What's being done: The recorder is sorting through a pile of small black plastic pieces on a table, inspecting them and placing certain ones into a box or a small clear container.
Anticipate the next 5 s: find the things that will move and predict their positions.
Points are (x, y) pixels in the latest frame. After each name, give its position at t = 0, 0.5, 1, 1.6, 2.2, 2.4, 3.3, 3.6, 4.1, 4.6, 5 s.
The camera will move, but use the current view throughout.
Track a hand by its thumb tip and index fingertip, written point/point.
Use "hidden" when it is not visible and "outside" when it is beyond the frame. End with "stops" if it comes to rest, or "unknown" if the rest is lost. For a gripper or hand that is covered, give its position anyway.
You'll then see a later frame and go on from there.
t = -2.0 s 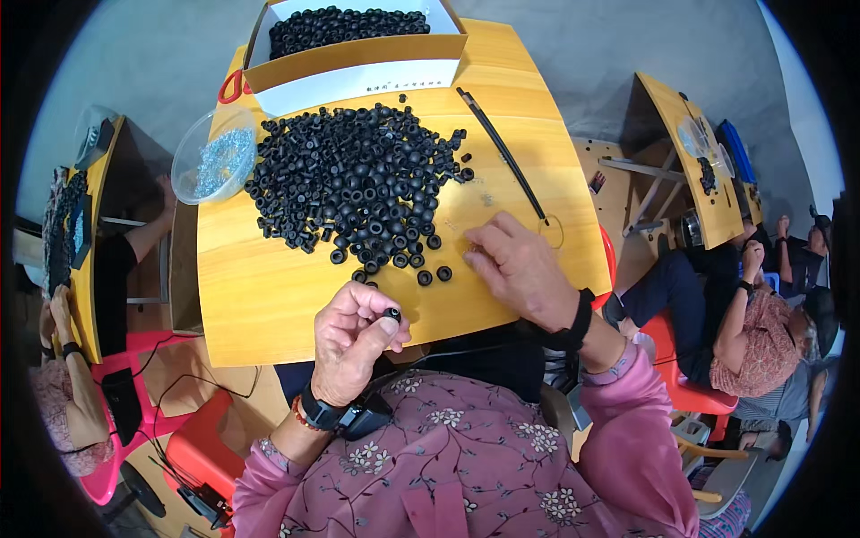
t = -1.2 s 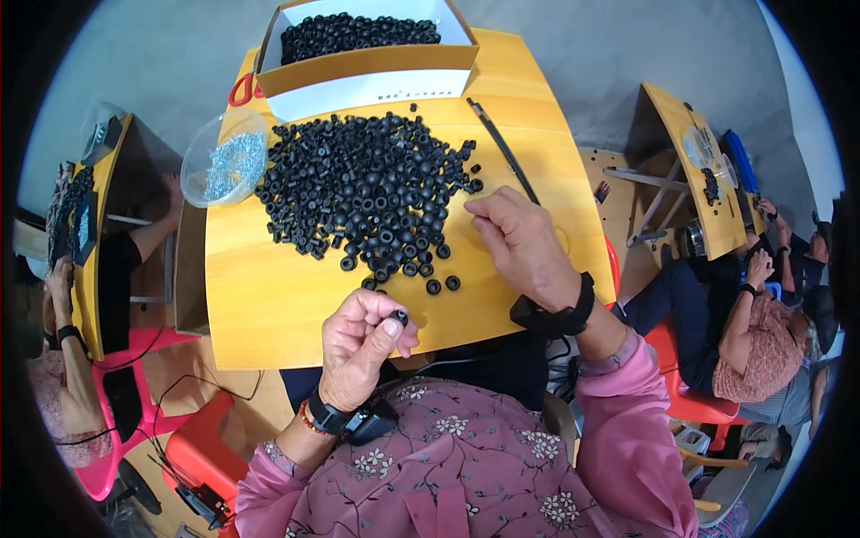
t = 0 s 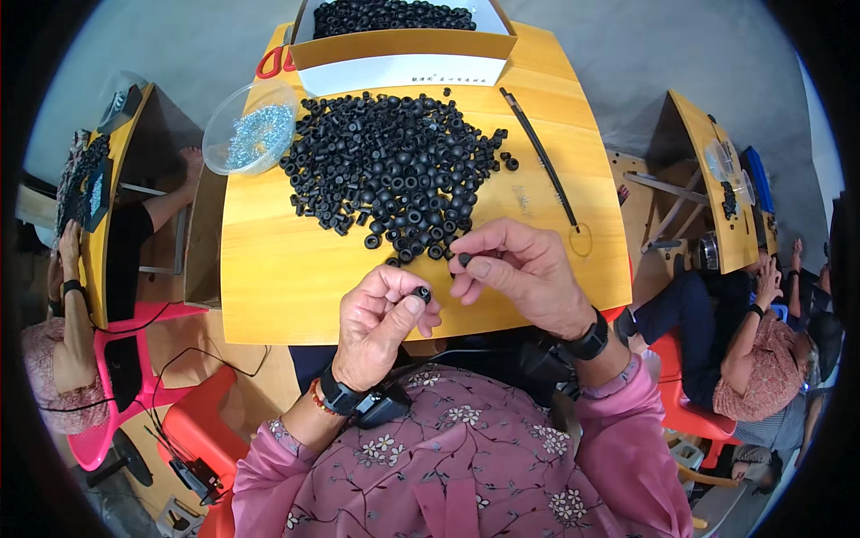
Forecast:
small black plastic plug: (465, 260) (446, 272) (433, 279) (430, 283) (427, 283) (427, 285) hidden hidden hidden hidden hidden
right hand: (475, 264)/(458, 244) (458, 273)/(444, 258) (445, 282)/(435, 272) (441, 288)/(434, 277) (442, 287)/(431, 277) (444, 289)/(429, 279) (424, 305)/(425, 277) (430, 309)/(430, 281) (417, 309)/(420, 279) (427, 309)/(431, 279) (419, 308)/(432, 291)

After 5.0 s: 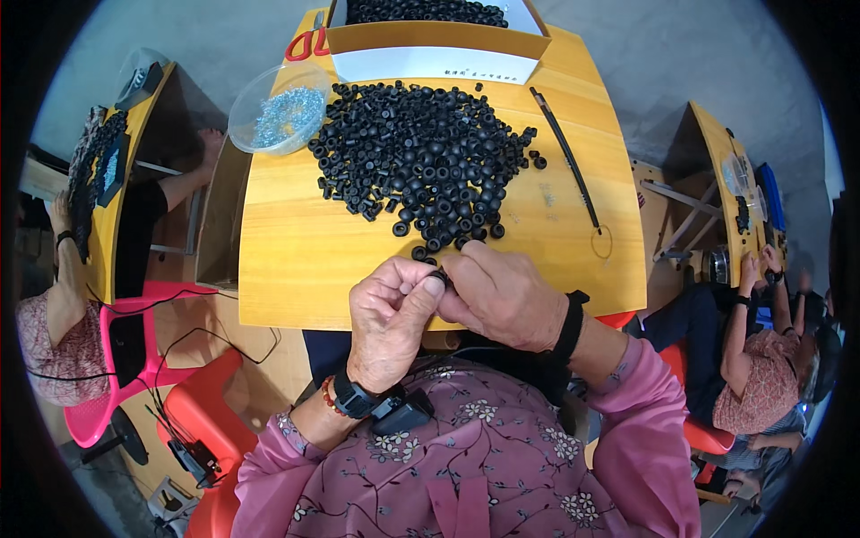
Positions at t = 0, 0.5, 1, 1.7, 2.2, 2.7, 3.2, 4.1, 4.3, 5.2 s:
left hand: (434, 281)/(438, 281) (436, 280)/(437, 277) (424, 273)/(430, 273) (441, 285)/(438, 281) (439, 283)/(438, 283) (438, 284)/(439, 282) (429, 277)/(436, 275) (428, 277)/(437, 283) (426, 271)/(433, 266) (213, 221)/(195, 196)
right hand: (445, 298)/(460, 281) (440, 293)/(460, 283) (438, 300)/(448, 272) (466, 281)/(471, 275) (465, 289)/(471, 282) (463, 292)/(453, 277) (442, 305)/(442, 261) (445, 301)/(445, 277) (447, 302)/(452, 256) (543, 171)/(551, 164)

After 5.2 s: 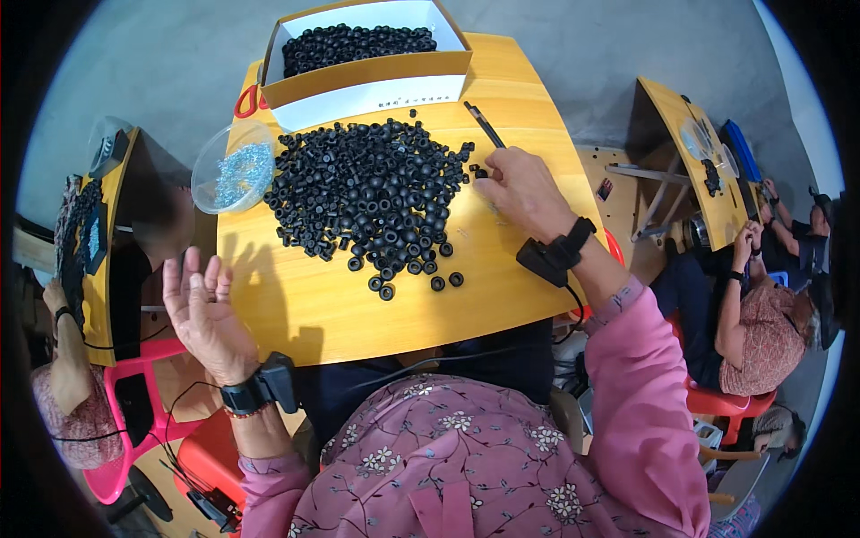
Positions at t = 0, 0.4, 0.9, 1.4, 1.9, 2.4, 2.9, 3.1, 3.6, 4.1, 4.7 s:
round black plastic shell: (481, 175) (479, 219) (432, 303) (428, 303) (425, 307) (426, 307) (427, 307) (428, 308) (427, 309) (427, 310) (419, 306)
small black plastic plug: (474, 167) (474, 167) (474, 167) (474, 167) (474, 167) (474, 167) (474, 167) (474, 167) (474, 167) (473, 168) (476, 232)
left hand: (192, 279)/(173, 257) (358, 300)/(369, 276) (420, 305)/(422, 299) (427, 311)/(421, 298) (425, 322)/(423, 306) (420, 315)/(416, 305) (419, 314)/(411, 309) (421, 314)/(412, 310) (422, 315)/(415, 310) stops
right hand: (488, 182)/(496, 173) (481, 237)/(492, 225) (494, 271)/(497, 254) (513, 228)/(516, 223) (457, 316)/(446, 303) (442, 334)/(432, 315) (576, 257)/(582, 249) (570, 260)/(576, 254) (527, 203)/(524, 193) (484, 170)/(486, 170) (480, 240)/(477, 228)

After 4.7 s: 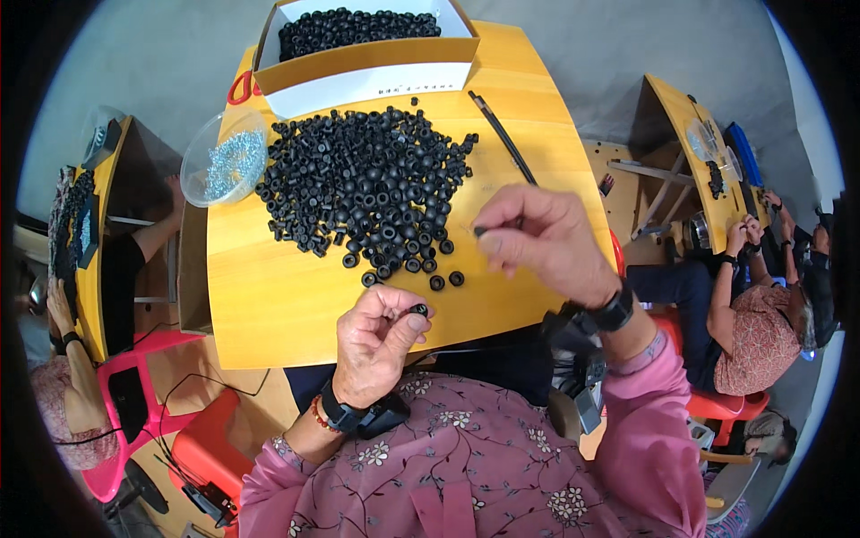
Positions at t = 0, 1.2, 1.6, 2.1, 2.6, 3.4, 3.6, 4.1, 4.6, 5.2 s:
small black plastic plug: (480, 231) (428, 291) (425, 287) (424, 293) (419, 299) (416, 297) (417, 298) (420, 300) (415, 302) hidden
left hand: (418, 316)/(416, 307) (407, 310)/(411, 300) (407, 310)/(411, 300) (408, 310)/(412, 298) (408, 310)/(414, 298) (409, 308)/(408, 298) (409, 304)/(411, 297) (415, 309)/(412, 298) (411, 309)/(409, 302) (405, 304)/(407, 297)
right hand: (484, 239)/(480, 226) (440, 292)/(426, 284) (439, 287)/(427, 280) (436, 295)/(432, 290) (432, 307)/(427, 300) (436, 309)/(423, 297) (439, 308)/(424, 296) (434, 302)/(432, 301) (430, 312)/(440, 310) (423, 330)/(427, 309)

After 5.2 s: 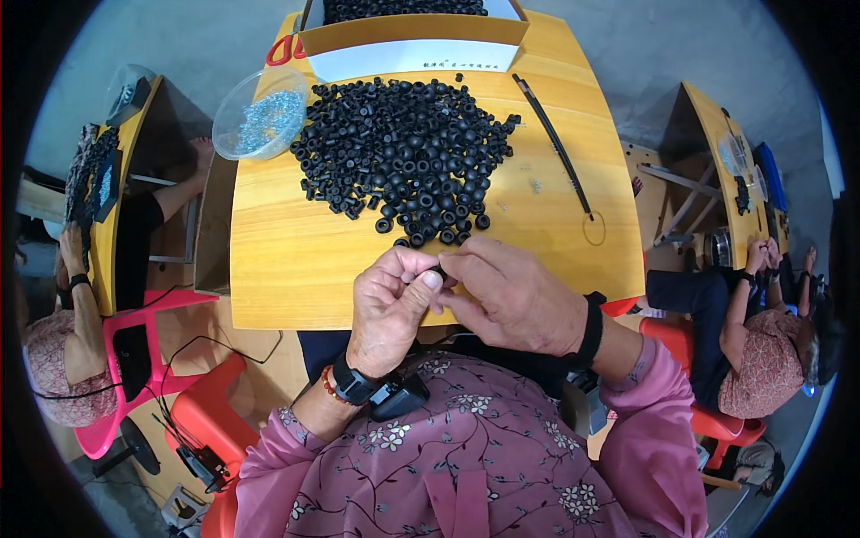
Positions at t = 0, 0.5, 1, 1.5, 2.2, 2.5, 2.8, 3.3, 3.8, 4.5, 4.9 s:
round black plastic shell: (437, 272) (437, 270) hidden hidden hidden hidden (447, 277) (451, 279) (453, 281) (446, 273) (441, 275)
left hand: (435, 275)/(437, 268) (422, 268)/(430, 260) (444, 283)/(441, 287) (454, 284)/(454, 286) (448, 289)/(449, 292) (441, 276)/(446, 282) (445, 277)/(451, 279) (455, 284)/(451, 282) (457, 288)/(450, 291) (438, 270)/(443, 276) (427, 263)/(438, 269)
right hand: (452, 302)/(459, 281) (439, 290)/(456, 270) (449, 297)/(460, 279) (457, 297)/(473, 283) (456, 298)/(467, 289) (453, 292)/(466, 282) (473, 297)/(474, 281) (468, 287)/(477, 279) (467, 283)/(478, 284) (462, 289)/(460, 282) (444, 293)/(438, 265)

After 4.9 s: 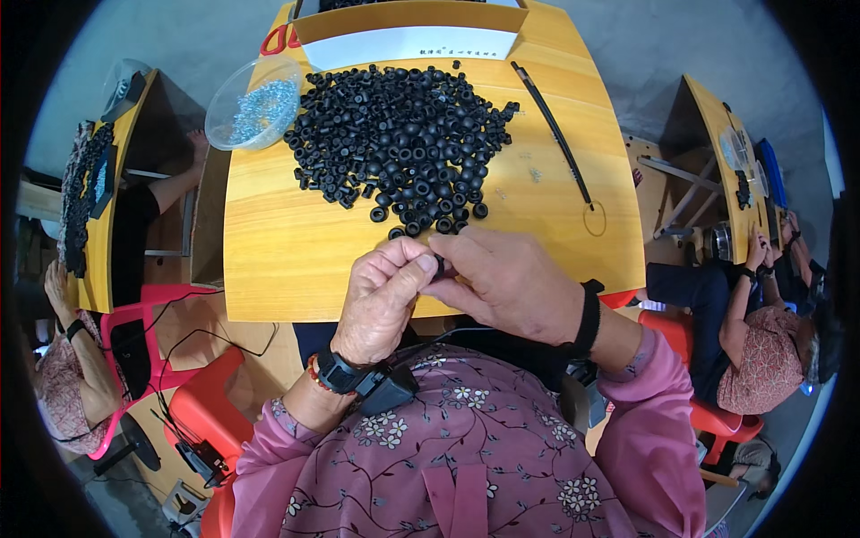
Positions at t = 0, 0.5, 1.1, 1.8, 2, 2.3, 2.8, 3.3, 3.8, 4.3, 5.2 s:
round black plastic shell: (438, 265) (434, 260) (412, 260) hidden hidden hidden hidden hidden hidden hidden hidden
round black plastic shell: (480, 210) (480, 210) (480, 210) (480, 210) (490, 246) (499, 249) (482, 291) (451, 267) (443, 264) (446, 267) (438, 262)
left hand: (424, 253)/(435, 259) (429, 260)/(436, 265) (409, 265)/(411, 256) (172, 231)/(156, 239) (181, 214)/(169, 198) (395, 261)/(396, 238) (482, 297)/(480, 279) (449, 276)/(445, 258) (442, 274)/(437, 259) (444, 275)/(439, 262) (432, 268)/(425, 252)
right hand: (440, 284)/(434, 255) (440, 282)/(440, 254) (459, 290)/(454, 242) (513, 188)/(512, 178) (494, 259)/(499, 245) (506, 263)/(499, 240) (498, 290)/(489, 283) (506, 196)/(514, 193) (470, 267)/(447, 259) (465, 268)/(463, 258) outside

